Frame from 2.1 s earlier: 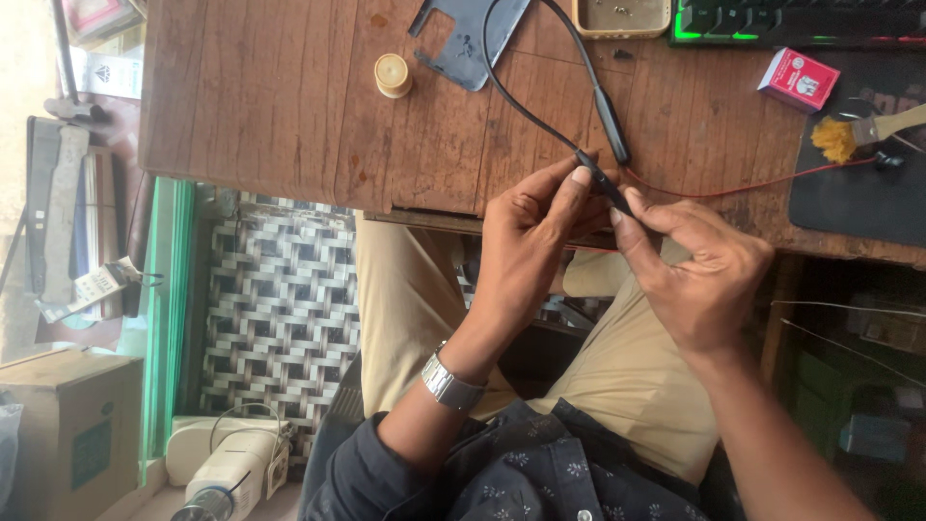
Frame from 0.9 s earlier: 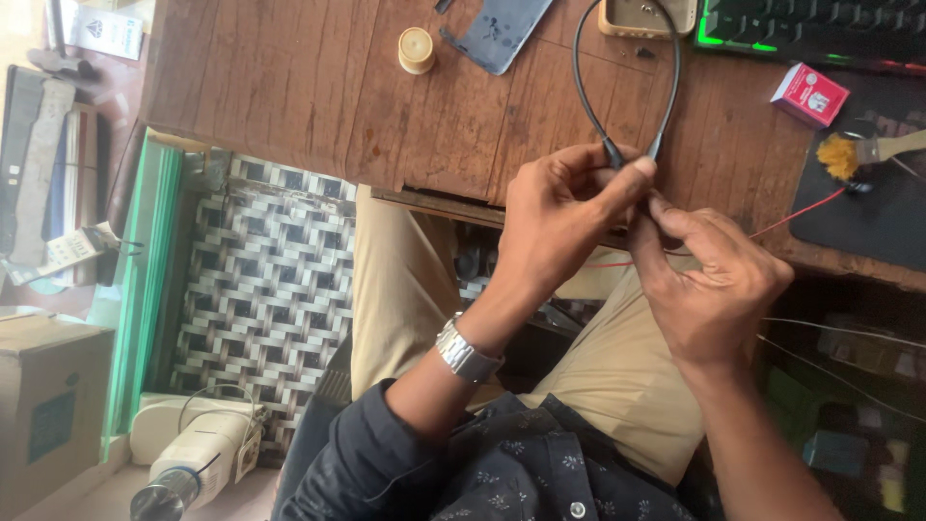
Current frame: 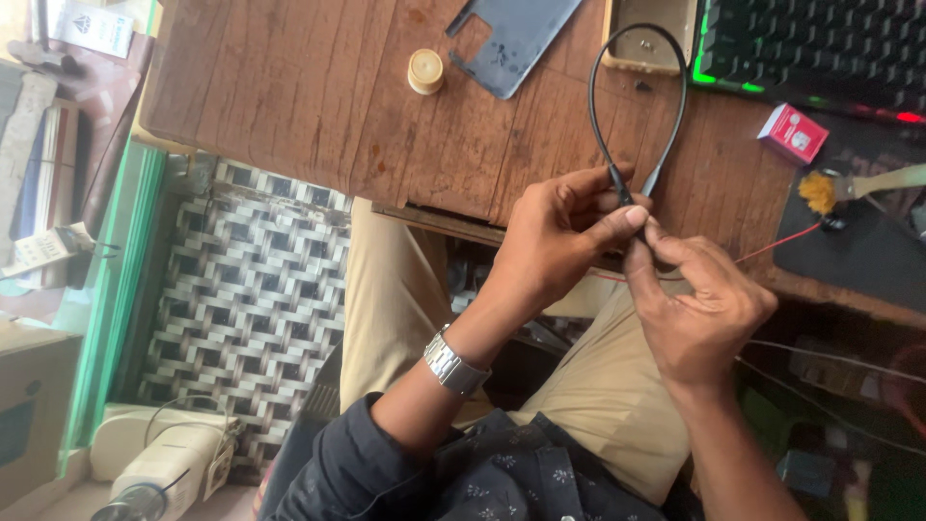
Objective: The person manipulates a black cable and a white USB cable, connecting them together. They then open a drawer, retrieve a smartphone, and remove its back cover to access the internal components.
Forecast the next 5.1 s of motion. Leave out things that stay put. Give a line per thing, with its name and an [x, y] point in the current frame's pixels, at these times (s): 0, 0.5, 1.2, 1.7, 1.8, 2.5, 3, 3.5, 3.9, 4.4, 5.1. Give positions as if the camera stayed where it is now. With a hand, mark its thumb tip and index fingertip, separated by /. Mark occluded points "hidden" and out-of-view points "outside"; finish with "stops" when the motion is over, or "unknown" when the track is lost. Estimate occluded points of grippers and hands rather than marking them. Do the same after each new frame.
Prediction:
black neckband earphones with red wires: [625, 188] [624, 187] [625, 186] [630, 189] [632, 190] [664, 165] [689, 170] [667, 160] [669, 173] stops
left hand: [637, 213]/[630, 167] [635, 212]/[634, 185] [639, 216]/[644, 186] [646, 220]/[644, 184] [649, 222]/[641, 184] [691, 193]/[660, 191] [667, 172]/[684, 141] [686, 173]/[679, 167] [664, 122]/[679, 169] [661, 121]/[659, 181] [660, 117]/[677, 168]
right hand: [640, 237]/[656, 234] [649, 238]/[651, 231] [640, 195]/[636, 178] [648, 191]/[641, 179] [654, 192]/[644, 182] [662, 230]/[665, 211] [681, 225]/[681, 212] [670, 231]/[671, 217] [673, 229]/[677, 211] [695, 237]/[683, 219] [697, 235]/[686, 213]

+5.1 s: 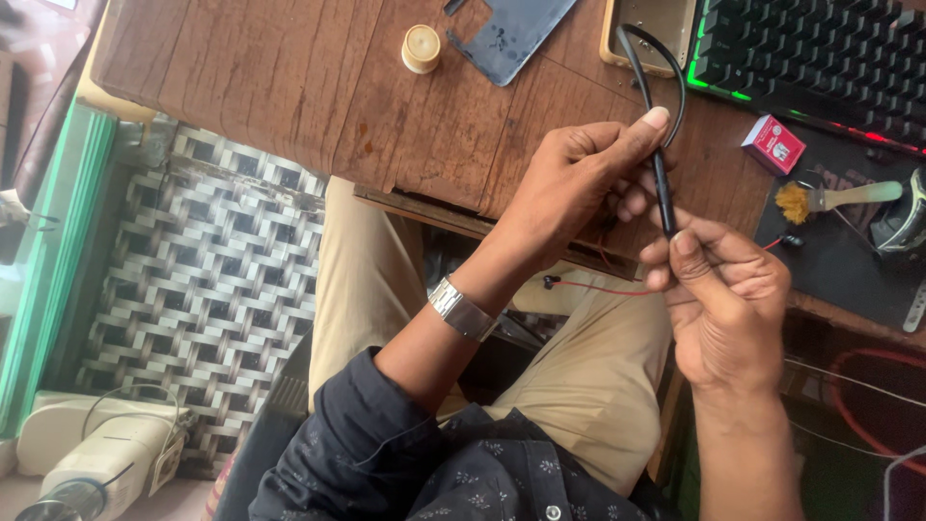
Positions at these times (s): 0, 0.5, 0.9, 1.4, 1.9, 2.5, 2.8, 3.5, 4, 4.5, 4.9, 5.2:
left hand: [654, 118]/[665, 171] [660, 147]/[674, 152] [681, 183]/[677, 165] [674, 189]/[666, 175] [647, 129]/[662, 167] [634, 157]/[661, 143] [637, 174]/[658, 144] [645, 182]/[665, 153] [641, 175]/[669, 161] [637, 168]/[664, 167] [634, 170]/[664, 167] [633, 162]/[663, 166]
right hand: [680, 238]/[670, 216] [685, 239]/[677, 211] [679, 234]/[675, 214] [673, 235]/[670, 220] [670, 234]/[671, 215] [684, 235]/[682, 214] [667, 233]/[671, 215] [651, 232]/[671, 208] [657, 233]/[677, 209] [650, 236]/[667, 213] stops

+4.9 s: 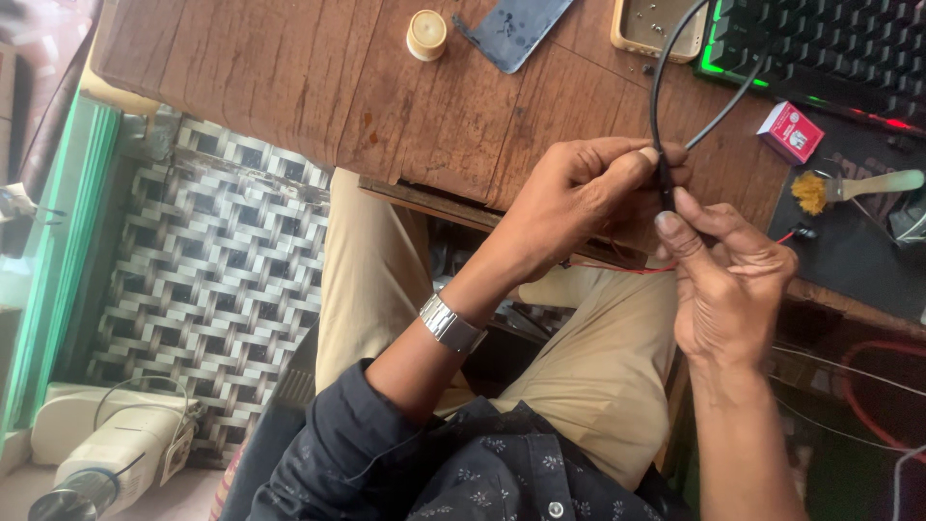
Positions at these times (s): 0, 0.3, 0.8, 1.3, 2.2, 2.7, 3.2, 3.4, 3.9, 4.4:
black neckband earphones with red wires: [663, 168] [661, 166] [655, 165] [660, 170] [664, 168] [660, 175] [668, 176] [668, 162] [688, 164] [693, 167]
left hand: [644, 157]/[675, 154] [643, 149]/[674, 153] [639, 142]/[668, 151] [645, 146]/[672, 158] [636, 130]/[665, 149] [641, 136]/[657, 127] [646, 135]/[661, 123] [641, 120]/[673, 127] [647, 130]/[678, 122] [673, 161]/[693, 146]
right hand: [663, 225]/[681, 199] [657, 222]/[673, 199] [651, 224]/[667, 202] [659, 227]/[675, 202] [665, 215]/[687, 181] [679, 215]/[690, 186] [699, 212]/[699, 192] [712, 208]/[703, 187] [700, 203]/[704, 180] [713, 203]/[708, 178]

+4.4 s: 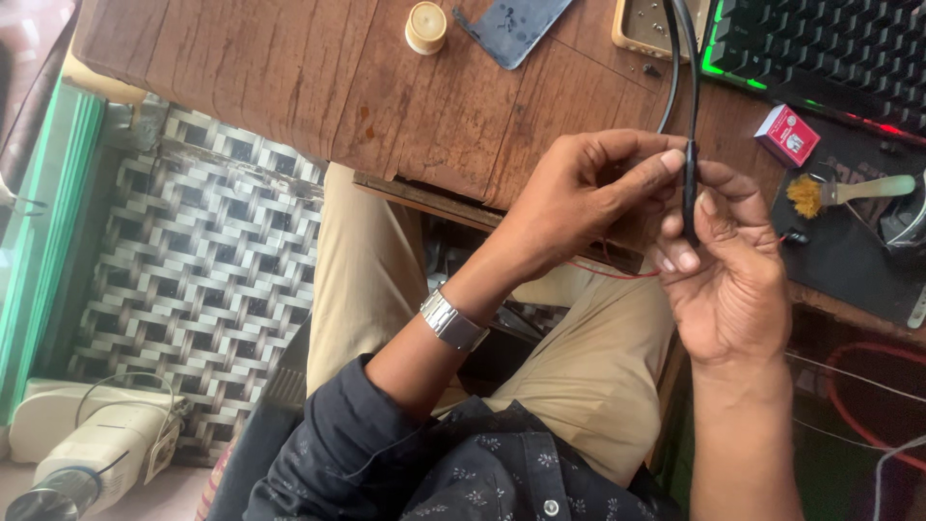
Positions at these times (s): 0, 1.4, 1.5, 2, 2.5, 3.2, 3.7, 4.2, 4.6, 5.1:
black neckband earphones with red wires: [690, 168] [682, 184] [683, 184] [681, 188] [678, 187] [675, 199] [687, 171] [677, 187] [682, 170] [686, 166]
left hand: [671, 162]/[691, 147] [676, 158]/[686, 164] [677, 159]/[685, 168] [677, 158]/[684, 171] [675, 157]/[683, 166] [677, 171]/[684, 170] [683, 185]/[681, 178] [669, 161]/[682, 169] [660, 163]/[680, 154] [663, 169]/[678, 150]
right hand: [709, 205]/[705, 179] [696, 213]/[687, 185] [697, 212]/[687, 186] [698, 213]/[684, 191] [696, 211]/[680, 192] [693, 211]/[688, 201] [688, 218]/[688, 219] [689, 211]/[684, 191] [672, 219]/[686, 185] [681, 215]/[698, 180]

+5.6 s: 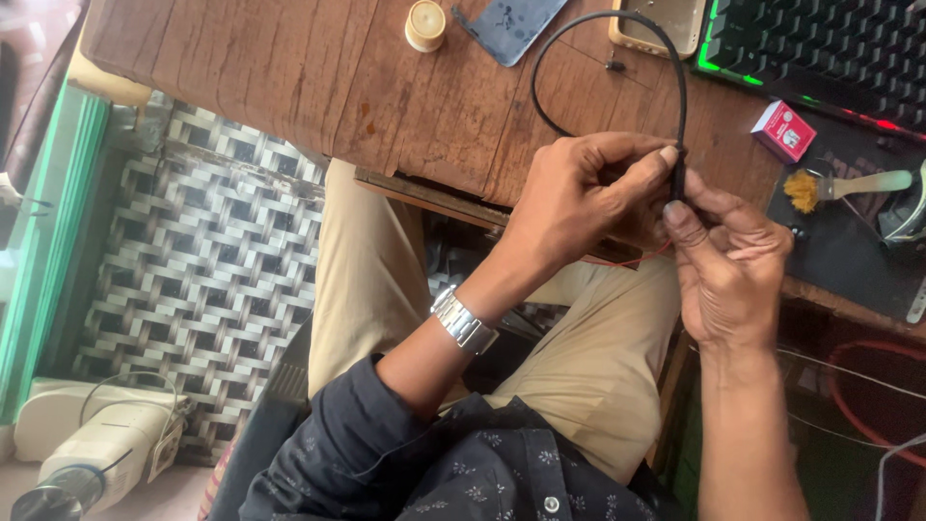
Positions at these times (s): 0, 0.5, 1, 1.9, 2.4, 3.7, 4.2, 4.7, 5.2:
black neckband earphones with red wires: [679, 168] [686, 162] [734, 157] [660, 163] [659, 173] [676, 167] stops
left hand: [663, 159]/[670, 153] [659, 157]/[667, 136] [619, 202]/[637, 151] [639, 175]/[624, 146] [633, 163]/[618, 154] [649, 149]/[675, 127] [641, 144]/[677, 128] [642, 143]/[677, 128] [653, 140]/[683, 131]
right hand: [675, 214]/[689, 179] [685, 199]/[699, 166] [745, 190]/[745, 174] [807, 115]/[816, 89] [792, 144]/[790, 116] [683, 210]/[700, 186] [687, 212]/[712, 189] [675, 219]/[689, 194] [676, 220]/[682, 200]

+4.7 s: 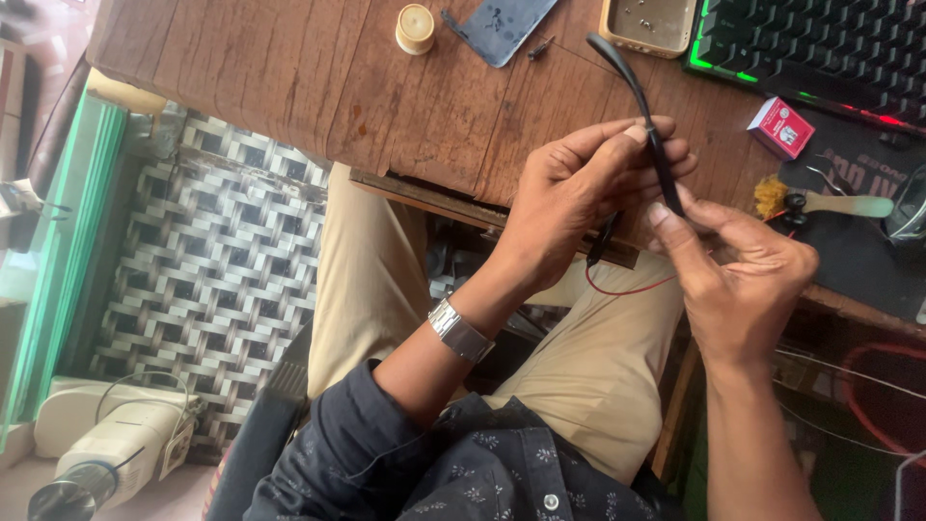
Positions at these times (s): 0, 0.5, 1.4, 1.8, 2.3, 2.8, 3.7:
black neckband earphones with red wires: [661, 162] [664, 163] [658, 169] [626, 148] [555, 158] [559, 148] [537, 153]
left hand: [625, 137]/[663, 122] [636, 134]/[669, 126] [639, 132]/[667, 132] [613, 125]/[631, 101] [566, 121]/[549, 79] [579, 160]/[565, 76] [768, 194]/[779, 176]
right hand: [663, 214]/[677, 189] [664, 216]/[670, 195] [660, 212]/[678, 198] [671, 216]/[692, 180] [773, 234]/[820, 197] [765, 239]/[816, 234] [788, 248]/[821, 239]

